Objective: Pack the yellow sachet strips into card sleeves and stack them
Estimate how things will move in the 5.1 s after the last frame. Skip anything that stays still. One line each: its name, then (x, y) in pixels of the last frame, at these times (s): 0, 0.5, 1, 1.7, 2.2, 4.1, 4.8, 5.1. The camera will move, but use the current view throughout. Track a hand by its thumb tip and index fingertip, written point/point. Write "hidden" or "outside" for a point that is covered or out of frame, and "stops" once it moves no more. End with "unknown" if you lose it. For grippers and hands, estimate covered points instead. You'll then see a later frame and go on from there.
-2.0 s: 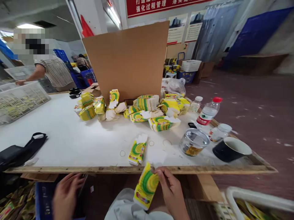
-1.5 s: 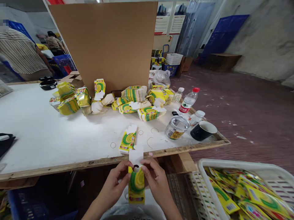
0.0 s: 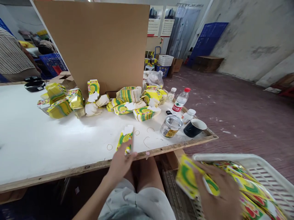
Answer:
yellow and green card sleeve: (125, 138) (124, 140) (122, 140) (138, 182) (139, 172) hidden hidden hidden
yellow and green card sleeve: hidden hidden hidden (124, 141) (124, 141) (125, 139) (142, 163) (143, 185)
left hand: (134, 153)/(133, 144) (117, 144)/(118, 141) (116, 143)/(117, 142) (137, 173)/(144, 168) (137, 170)/(133, 150) (126, 147)/(120, 137) (141, 166)/(140, 171) (145, 180)/(152, 175)
right hand: (191, 170)/(189, 163) (154, 162)/(150, 159) (146, 163)/(142, 161) (143, 166)/(145, 160) (145, 166)/(145, 154) (201, 166)/(206, 157) (144, 165)/(145, 152) (146, 168)/(147, 164)

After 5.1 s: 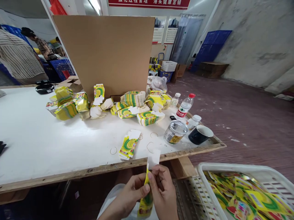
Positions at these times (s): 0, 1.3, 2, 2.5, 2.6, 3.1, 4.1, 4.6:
yellow and green card sleeve: (147, 193) (146, 187) (146, 182) (204, 176) hidden hidden hidden hidden
yellow and green card sleeve: (130, 145) (130, 145) (130, 145) (130, 145) (130, 143) (143, 167) (147, 180) (139, 174)
left hand: (150, 187)/(157, 182) (145, 182)/(145, 165) (146, 179)/(147, 163) (135, 155)/(132, 144) (127, 149)/(124, 141) (141, 172)/(140, 175) (144, 177)/(154, 177) (140, 167)/(139, 160)
right hand: (150, 174)/(151, 170) (157, 172)/(150, 166) (149, 175)/(150, 163) (193, 173)/(195, 167) (210, 176)/(214, 170) (145, 172)/(147, 156) (148, 178)/(151, 165) (147, 174)/(144, 170)

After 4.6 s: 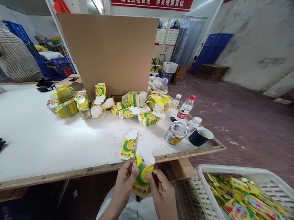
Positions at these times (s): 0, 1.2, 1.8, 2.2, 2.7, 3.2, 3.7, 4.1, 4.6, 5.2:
yellow and green card sleeve: (143, 174) (143, 184) (145, 187) hidden hidden hidden hidden hidden hidden hidden
yellow and green card sleeve: (129, 145) (129, 145) (129, 145) (129, 145) (146, 165) (145, 182) (147, 179) (148, 192) (145, 185) (148, 187)
left hand: (141, 168)/(140, 160) (142, 181)/(145, 165) (147, 182)/(147, 167) (128, 153)/(125, 146) (138, 168)/(137, 173) (147, 181)/(153, 181) (145, 177)/(140, 158) (147, 194)/(146, 167) (144, 181)/(147, 165) (147, 182)/(147, 167)
right hand: (148, 175)/(145, 171) (150, 177)/(147, 166) (151, 175)/(147, 167) (215, 180)/(225, 175) (146, 172)/(149, 157) (152, 178)/(153, 168) (155, 175)/(156, 162) (155, 177)/(152, 181) (150, 175)/(149, 165) (153, 175)/(150, 166)

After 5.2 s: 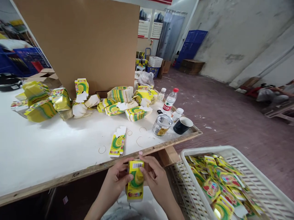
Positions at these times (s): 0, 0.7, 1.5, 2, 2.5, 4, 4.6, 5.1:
yellow and green card sleeve: (118, 142) (118, 141) (133, 177) (137, 174) (136, 186) hidden hidden hidden
yellow and green card sleeve: hidden hidden (116, 142) (116, 142) (116, 142) (118, 142) (134, 160) (133, 180)
left hand: (136, 175)/(136, 160) (113, 146)/(113, 146) (134, 173)/(140, 172) (133, 172)/(130, 152) (135, 185)/(133, 158) (119, 147)/(116, 141) (130, 165)/(130, 169) (136, 176)/(141, 172)
right hand: (141, 167)/(138, 160) (150, 163)/(148, 160) (139, 170)/(142, 160) (143, 168)/(144, 155) (145, 165)/(143, 162) (194, 162)/(200, 156) (135, 167)/(136, 153) (140, 170)/(142, 161)

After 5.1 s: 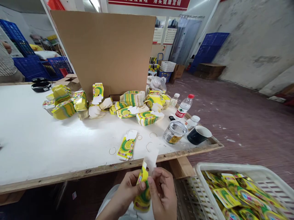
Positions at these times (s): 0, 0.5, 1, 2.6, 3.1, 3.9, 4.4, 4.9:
yellow and green card sleeve: (144, 186) (146, 177) (146, 189) hidden hidden hidden hidden hidden
yellow and green card sleeve: (127, 146) (127, 146) (127, 146) (128, 144) (141, 169) (139, 173) (143, 192) (139, 181)
left hand: (147, 183)/(153, 180) (143, 179)/(139, 157) (145, 189)/(143, 161) (124, 151)/(123, 145) (139, 176)/(139, 179) (138, 171)/(138, 162) (141, 191)/(141, 169) (138, 178)/(140, 162)
right hand: (151, 177)/(154, 169) (154, 175)/(154, 162) (156, 172)/(152, 169) unknown

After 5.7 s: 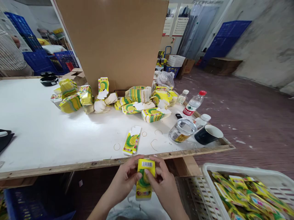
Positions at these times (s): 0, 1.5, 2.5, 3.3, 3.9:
yellow and green card sleeve: (132, 141) (132, 140) (151, 187) (148, 185) (147, 180)
left hand: (144, 174)/(145, 156) (127, 147)/(126, 141) (156, 180)/(161, 170) (146, 180)/(146, 163) (146, 176)/(148, 161)

